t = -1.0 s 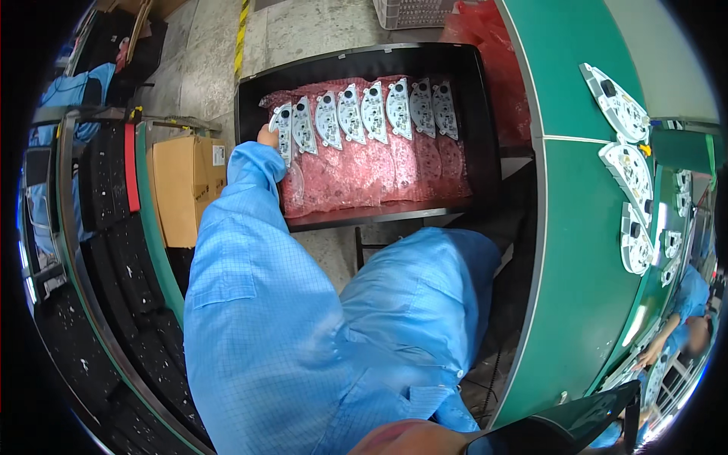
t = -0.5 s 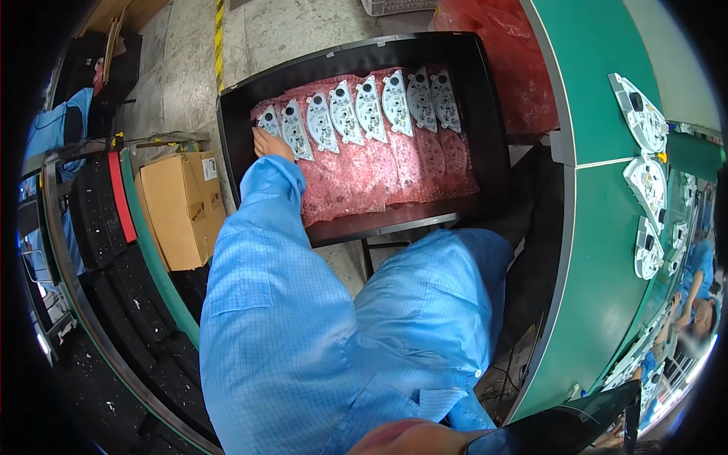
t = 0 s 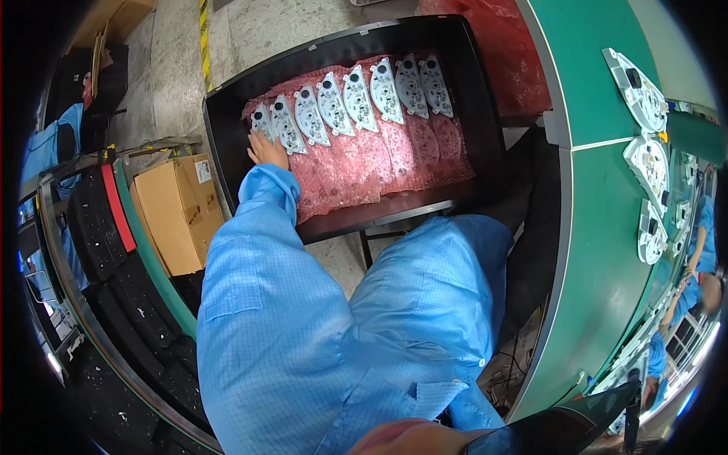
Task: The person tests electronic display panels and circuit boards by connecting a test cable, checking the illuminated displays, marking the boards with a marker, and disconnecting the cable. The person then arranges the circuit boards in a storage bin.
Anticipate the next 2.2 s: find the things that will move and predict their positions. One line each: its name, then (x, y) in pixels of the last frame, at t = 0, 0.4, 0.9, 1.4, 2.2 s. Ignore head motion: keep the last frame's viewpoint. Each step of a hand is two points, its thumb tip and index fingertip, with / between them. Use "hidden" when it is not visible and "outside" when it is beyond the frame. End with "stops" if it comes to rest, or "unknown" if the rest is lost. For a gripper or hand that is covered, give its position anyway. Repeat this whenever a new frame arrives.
white curved circuit board: hidden (554, 397) (426, 260) (415, 154) (441, 141)
left hand: (280, 141)/(260, 131) (292, 148)/(273, 132) (382, 181)/(401, 185) (410, 162)/(416, 158) (446, 149)/(444, 149)
right hand: (620, 410)/(628, 414) (585, 415)/(600, 422) (469, 283)/(477, 266) (472, 218)/(475, 203) (478, 238)/(475, 232)

